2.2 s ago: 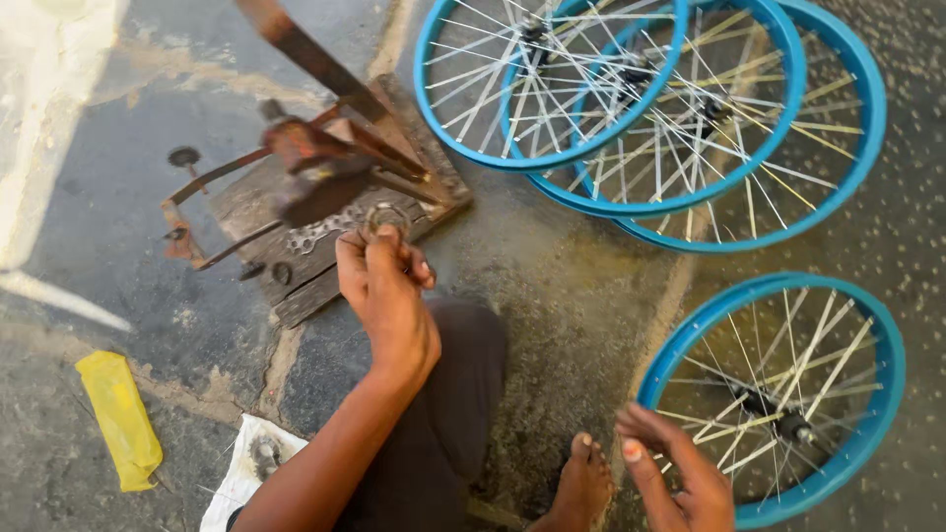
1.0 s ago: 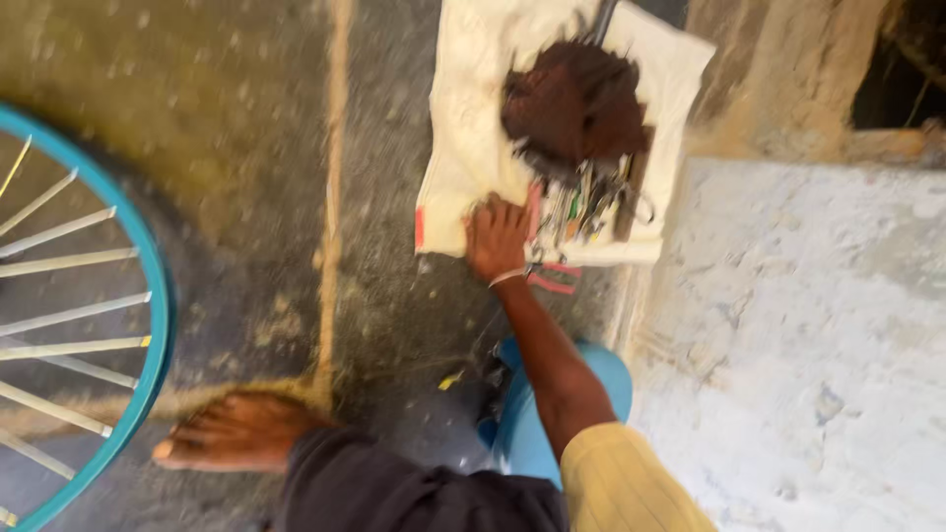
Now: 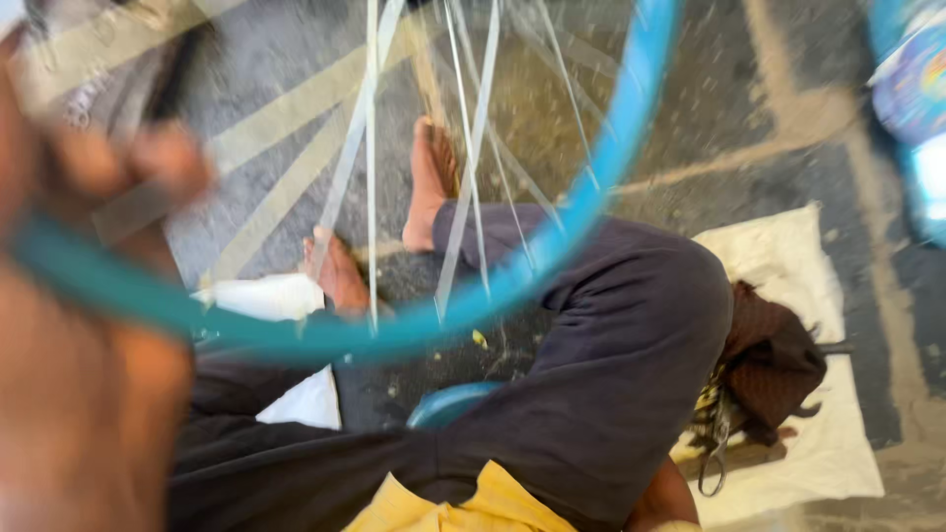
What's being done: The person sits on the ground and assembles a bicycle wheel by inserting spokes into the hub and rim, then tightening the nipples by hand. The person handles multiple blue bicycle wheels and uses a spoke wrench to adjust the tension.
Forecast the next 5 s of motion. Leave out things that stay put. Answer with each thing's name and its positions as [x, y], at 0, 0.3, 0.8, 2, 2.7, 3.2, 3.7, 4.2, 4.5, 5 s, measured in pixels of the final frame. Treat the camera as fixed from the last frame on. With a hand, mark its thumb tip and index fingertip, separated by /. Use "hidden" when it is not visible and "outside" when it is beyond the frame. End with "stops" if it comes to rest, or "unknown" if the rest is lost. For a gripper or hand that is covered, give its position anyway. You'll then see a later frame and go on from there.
blue spoked bicycle wheel: [355, 103] [388, 209] [484, 197] [519, 218] [364, 219] [484, 214] [508, 210] [501, 208] [481, 205] [478, 205]
round metal spoke wrench: hidden [754, 220] hidden [499, 252] [583, 230] [446, 271] [467, 286] [435, 281] [439, 271] [426, 287]
left hand: [6, 129]/[74, 160] [262, 283]/[253, 249] [340, 93]/[383, 108] [400, 255]/[422, 228] [350, 223]/[482, 196] [411, 281]/[421, 239] [417, 298]/[423, 258] [415, 301]/[422, 261] [407, 298]/[412, 253] [407, 294]/[414, 250]
right hand: [587, 272]/[594, 283] [791, 206]/[760, 214] [726, 98]/[712, 125] [489, 277]/[502, 258] [576, 255]/[589, 223] [446, 288]/[444, 258] [466, 303]/[462, 288] [437, 302]/[437, 273] [439, 291]/[440, 259] [435, 299]/[425, 265]

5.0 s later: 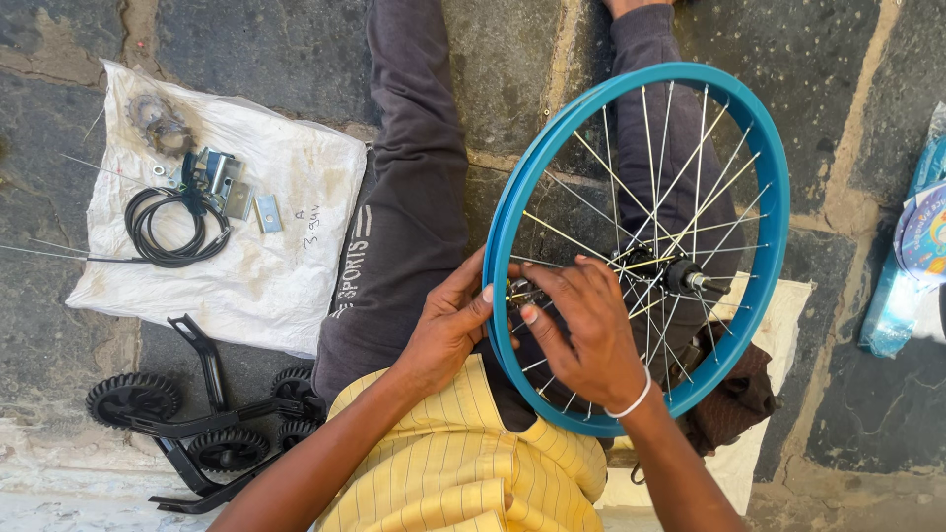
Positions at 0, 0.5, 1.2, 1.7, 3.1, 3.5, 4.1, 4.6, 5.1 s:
blue spoked bicycle wheel: [637, 250] [632, 254] [638, 242] [630, 260] [619, 258] [622, 243] [613, 238] [625, 262] [636, 290]
round metal spoke wrench: [522, 294] [519, 294] [523, 289] [520, 296] hidden hidden [485, 280] [498, 285] [501, 307]
left hand: [492, 290]/[500, 241] [489, 292]/[500, 245] [496, 288]/[501, 237] [489, 294]/[497, 251] [450, 265]/[459, 232] [473, 278]/[479, 250] [451, 270]/[463, 234] [466, 280]/[479, 281] [465, 295]/[474, 288]
right hand: [527, 310]/[529, 272] [532, 314]/[537, 297] [534, 300]/[525, 267] [529, 318]/[523, 273] [711, 290]/[751, 281] [676, 267]/[707, 246] [486, 287]/[492, 264] [499, 292]/[508, 262] [498, 316]/[510, 288]

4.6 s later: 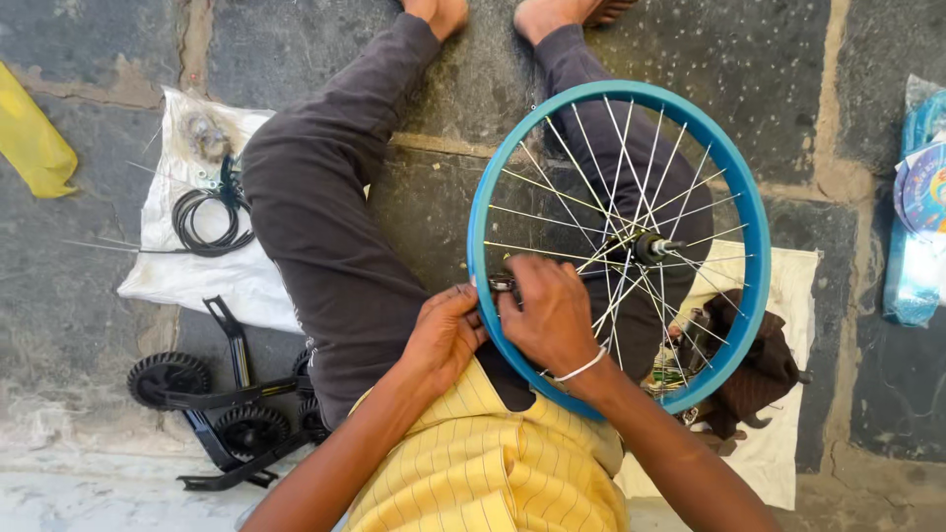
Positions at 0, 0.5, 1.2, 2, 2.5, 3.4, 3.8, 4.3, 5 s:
blue spoked bicycle wheel: [619, 251] [632, 275] [614, 266] [622, 275] [619, 271] [609, 273] [610, 239] [604, 257] [583, 236]
round metal spoke wrench: [501, 284] [504, 300] [496, 294] [511, 304] [511, 303] [508, 325] [527, 295] [488, 302] [495, 255]
left hand: [473, 286]/[486, 286] [472, 298]/[481, 292] [466, 292]/[479, 284] [480, 299]/[489, 302] [479, 299]/[485, 300] [473, 270]/[487, 257] [480, 271]/[482, 240] [458, 295]/[462, 261] [459, 243]/[466, 216]
right hand: [503, 290]/[509, 261] [503, 309]/[511, 282] [498, 298]/[502, 275] [511, 311]/[522, 292] [512, 308]/[516, 281] [503, 330]/[510, 315] [522, 314]/[531, 298] [500, 314]/[495, 291] [503, 261]/[510, 222]

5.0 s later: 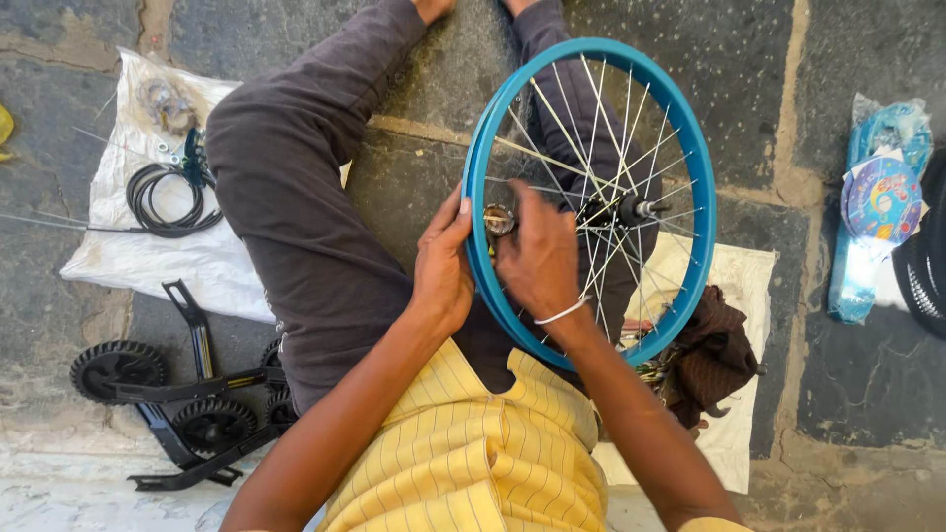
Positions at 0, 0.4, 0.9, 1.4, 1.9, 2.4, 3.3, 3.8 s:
blue spoked bicycle wheel: [590, 204] [596, 214] [599, 216] [611, 231] [597, 229] [594, 236] [596, 231] [603, 232]
round metal spoke wrench: [498, 220] [500, 226] [501, 229] [530, 215] [482, 220] [486, 225] [483, 227] [523, 218]
left hand: [462, 205]/[469, 178] [465, 213]/[473, 185] [468, 222]/[474, 194] [468, 213]/[477, 189] [447, 224]/[459, 229] [454, 222]/[469, 224] [453, 231]/[465, 232] [459, 197]/[473, 217]
right hand: [506, 227]/[516, 186] [493, 256]/[500, 213] [504, 239]/[504, 196] [514, 219]/[531, 206] [488, 234]/[493, 204] [478, 249]/[476, 216] [492, 237]/[489, 211] [514, 236]/[529, 218]

